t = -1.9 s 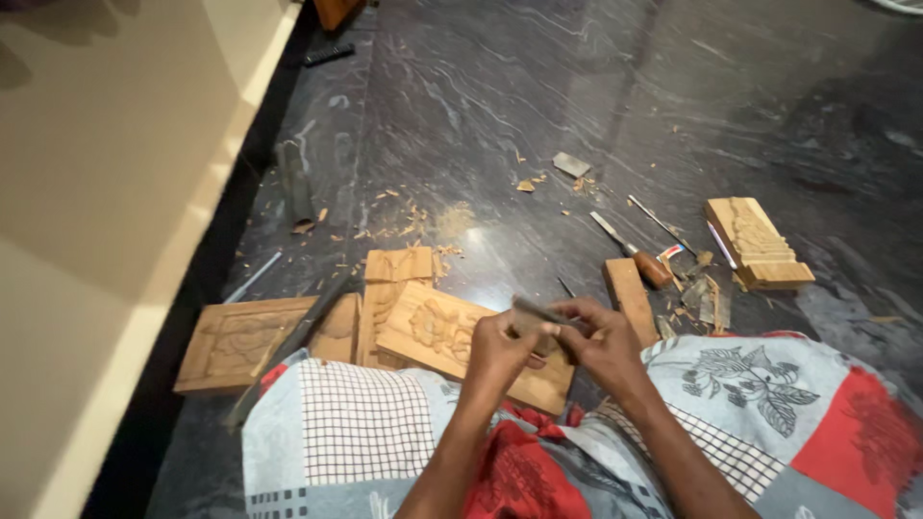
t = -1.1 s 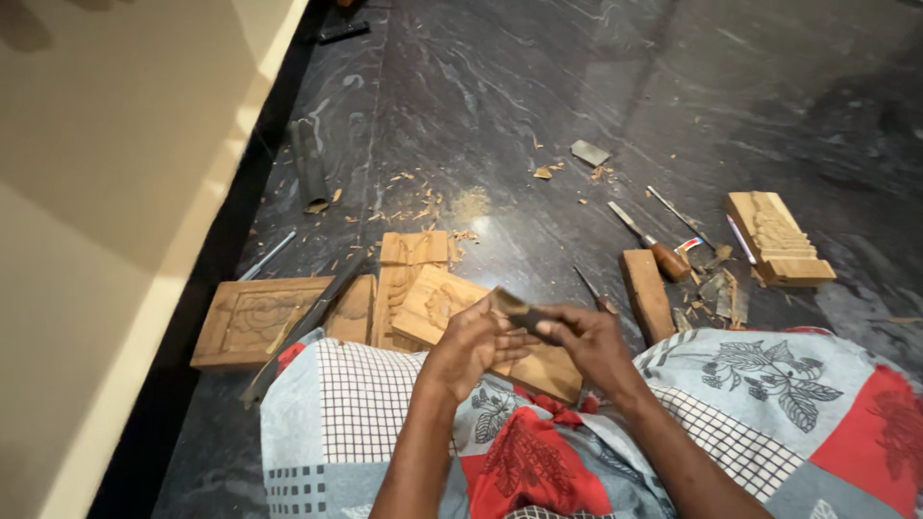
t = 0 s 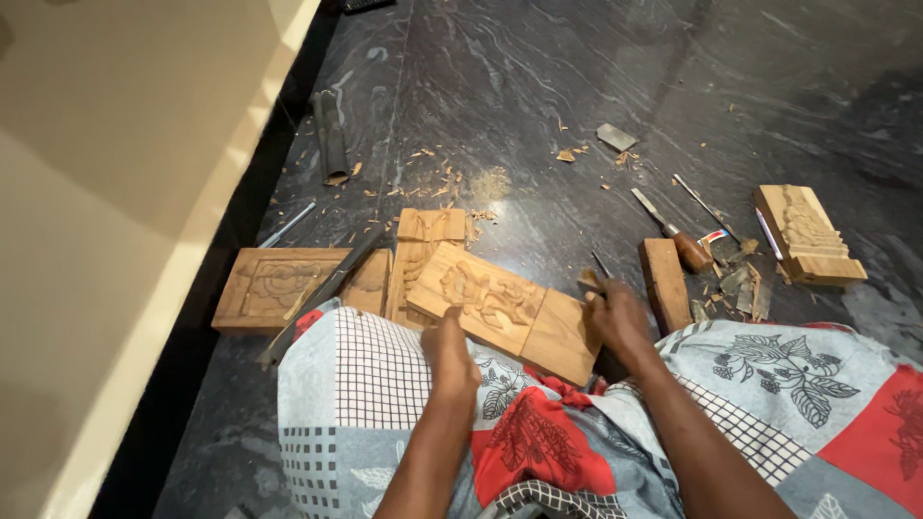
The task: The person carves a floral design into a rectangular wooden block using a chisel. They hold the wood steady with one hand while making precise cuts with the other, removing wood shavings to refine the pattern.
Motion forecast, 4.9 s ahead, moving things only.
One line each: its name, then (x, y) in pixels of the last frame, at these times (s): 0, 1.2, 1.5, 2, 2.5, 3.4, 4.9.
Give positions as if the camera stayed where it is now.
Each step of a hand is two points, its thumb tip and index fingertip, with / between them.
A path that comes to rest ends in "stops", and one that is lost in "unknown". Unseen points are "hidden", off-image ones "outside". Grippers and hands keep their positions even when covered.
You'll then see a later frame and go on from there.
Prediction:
light wooden block with floral carving: (506, 313) (519, 329) (520, 330) (506, 330) (497, 324) stops
folded dark sandpaper: (593, 285) (576, 301) (560, 290) (530, 303) (515, 283) (515, 292) (517, 295)
left hand: (457, 303)/(454, 308) (502, 311)/(507, 300) (505, 312)/(509, 302) (504, 315)/(504, 303) stops
right hand: (591, 295)/(600, 282) (574, 312)/(578, 304) (556, 302)/(565, 299) (524, 307)/(536, 306) (518, 291)/(526, 294) (521, 297)/(527, 297) (509, 294)/(517, 294)

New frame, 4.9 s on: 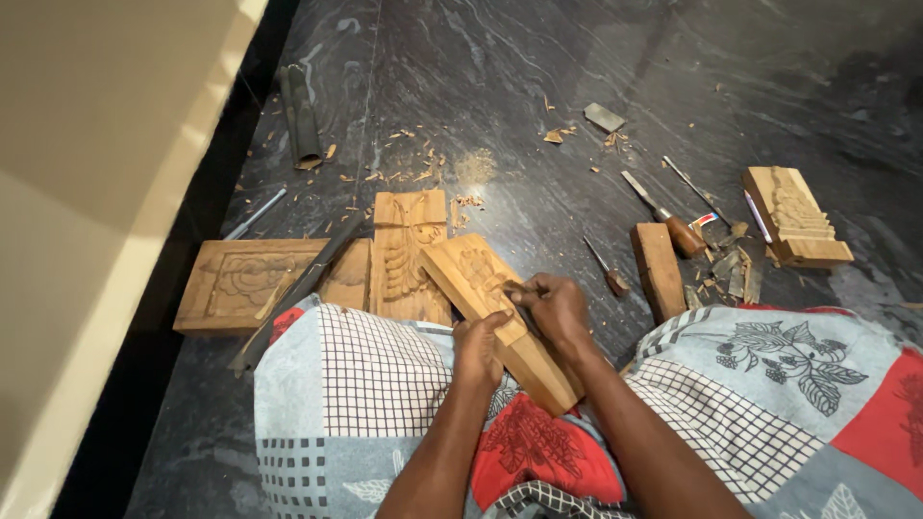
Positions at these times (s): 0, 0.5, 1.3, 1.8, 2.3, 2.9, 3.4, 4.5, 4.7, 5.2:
light wooden block with floral carving: (502, 319) (499, 321) (503, 321) (509, 321) (520, 293) (468, 316) (468, 318) (456, 318) stops
folded dark sandpaper: (515, 291) (505, 289) (509, 287) (515, 298) (587, 243) (519, 307) (488, 290) (462, 308) (464, 307) (472, 324)
left hand: (505, 315)/(497, 300) (504, 314)/(495, 299) (506, 314)/(499, 301) (503, 313)/(500, 298) (489, 288)/(494, 271) (422, 259)/(445, 249) (426, 257)/(438, 241) stops
right hand: (508, 290)/(515, 291) (508, 293)/(518, 293) (513, 294)/(519, 292) (509, 295)/(520, 296) (579, 241)/(572, 247) (509, 291)/(504, 289) (487, 273)/(491, 265) (463, 302)/(472, 300) stops

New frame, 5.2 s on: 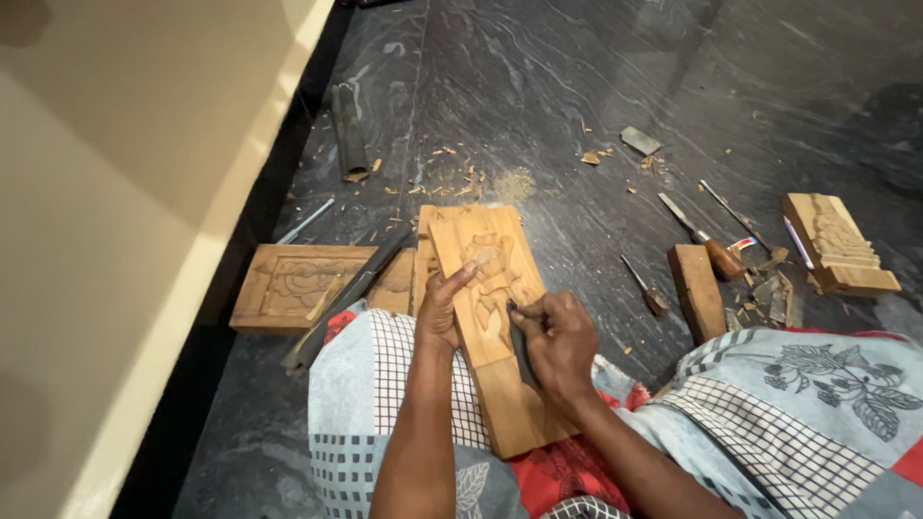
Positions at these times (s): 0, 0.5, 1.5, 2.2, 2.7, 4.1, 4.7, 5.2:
light wooden block with floral carving: (502, 329) (503, 329) (481, 324) stops
folded dark sandpaper: (519, 334) (522, 313) (496, 312) (487, 306) (493, 306) (494, 302) (490, 296) (496, 313)
left hand: (471, 267)/(477, 252) (467, 270)/(470, 251) (433, 284)/(435, 262) (437, 283)/(442, 263) stops
right hand: (510, 305)/(522, 308) (524, 287)/(531, 289) (491, 290)/(501, 296) (489, 293)/(502, 295) (493, 294)/(502, 297) (499, 288)/(507, 295) (498, 291)/(507, 292) (499, 297)/(503, 295)

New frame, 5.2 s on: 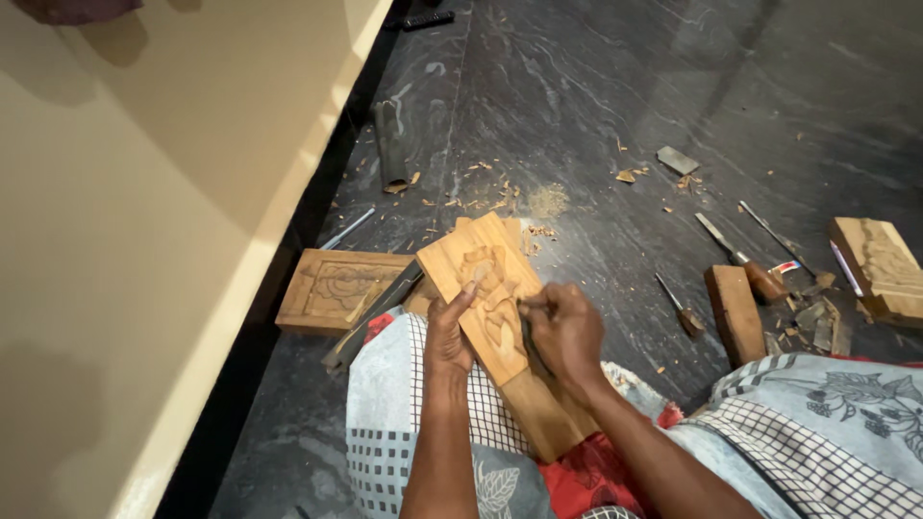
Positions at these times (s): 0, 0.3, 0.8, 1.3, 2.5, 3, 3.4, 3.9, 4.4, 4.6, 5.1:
light wooden block with floral carving: (513, 334) (513, 334) (535, 334) (697, 329) (762, 319) (762, 326) (766, 326) (762, 327) (761, 329) (763, 333) (728, 323)
folded dark sandpaper: (526, 323) (526, 324) (550, 310) (720, 313) (793, 316) (794, 293) (794, 316) (799, 307) (786, 292) (787, 305) (772, 312)
left hand: (473, 290)/(474, 268) (475, 288)/(476, 266) (497, 274)/(505, 261) (658, 236)/(667, 234) (750, 208)/(725, 231) (742, 216)/(708, 242) (738, 215)/(705, 240) (736, 219)/(699, 250) (734, 222)/(703, 246) (736, 222)/(695, 250) (718, 220)/(671, 257)
right hand: (530, 307)/(533, 305) (529, 307)/(532, 308) (551, 298)/(560, 298) (716, 288)/(729, 294) (806, 297)/(814, 299) (803, 307)/(808, 305) (797, 305)/(806, 309) (802, 302)/(813, 303) (796, 305)/(809, 304) (791, 304)/(803, 299) (778, 275)/(786, 274)

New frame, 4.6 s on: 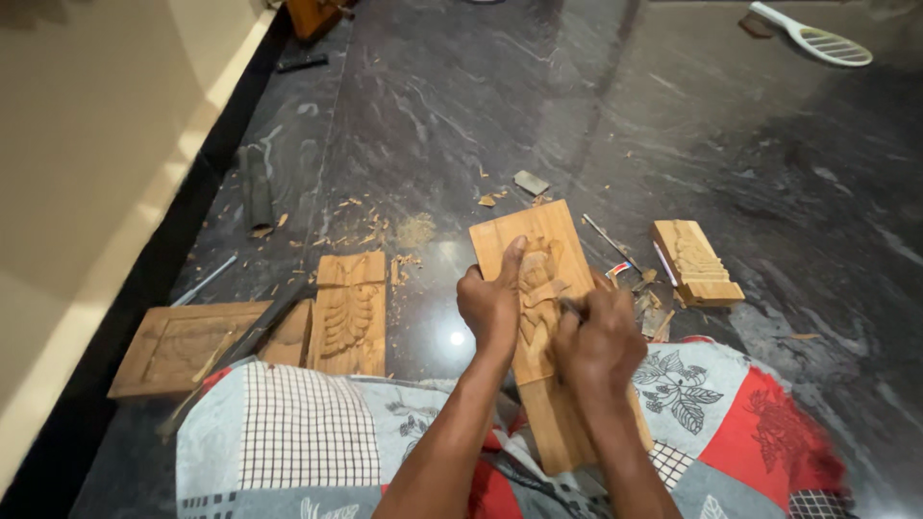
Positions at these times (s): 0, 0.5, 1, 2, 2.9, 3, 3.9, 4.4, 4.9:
folded dark sandpaper: (568, 308) (576, 316) (576, 317) (587, 314) (565, 299) (578, 317) (571, 318) (567, 327) (568, 293)
right hand: (572, 307)/(580, 302) (576, 283)/(584, 281) (580, 294)/(579, 287) (586, 295)/(595, 283) (579, 288)/(582, 285) (587, 283)/(594, 281) (576, 302)/(578, 295) (576, 298)/(584, 279) (578, 297)/(586, 277)

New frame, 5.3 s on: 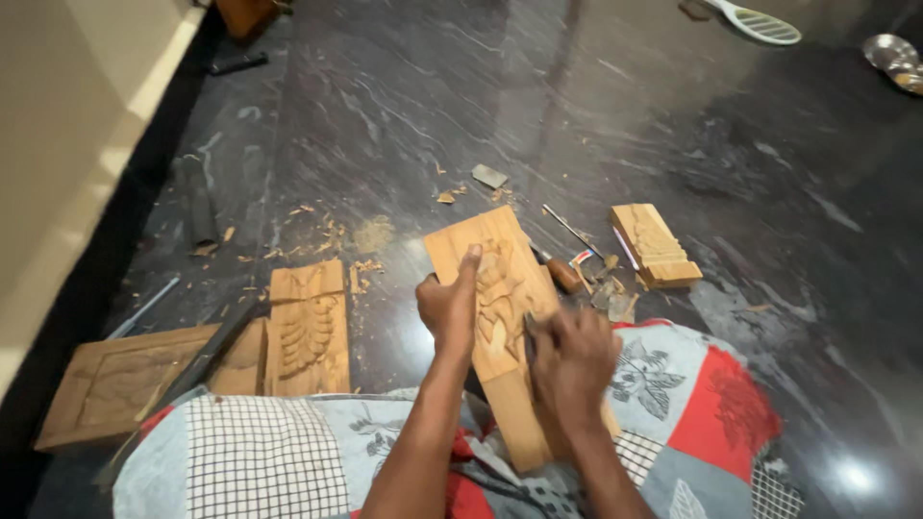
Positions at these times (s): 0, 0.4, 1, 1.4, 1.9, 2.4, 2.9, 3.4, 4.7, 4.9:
folded dark sandpaper: (529, 336) (531, 319) (533, 316) (537, 308) (545, 305) (559, 330) (550, 304) (546, 310) (526, 307) (597, 313)
right hand: (534, 303)/(545, 304) (536, 306)/(545, 307) (537, 306)/(540, 283) (544, 304)/(549, 290) (544, 295)/(549, 289) (541, 304)/(548, 300) (552, 285)/(560, 281) (549, 297)/(553, 280) (537, 297)/(544, 279) (592, 280)/(594, 272)

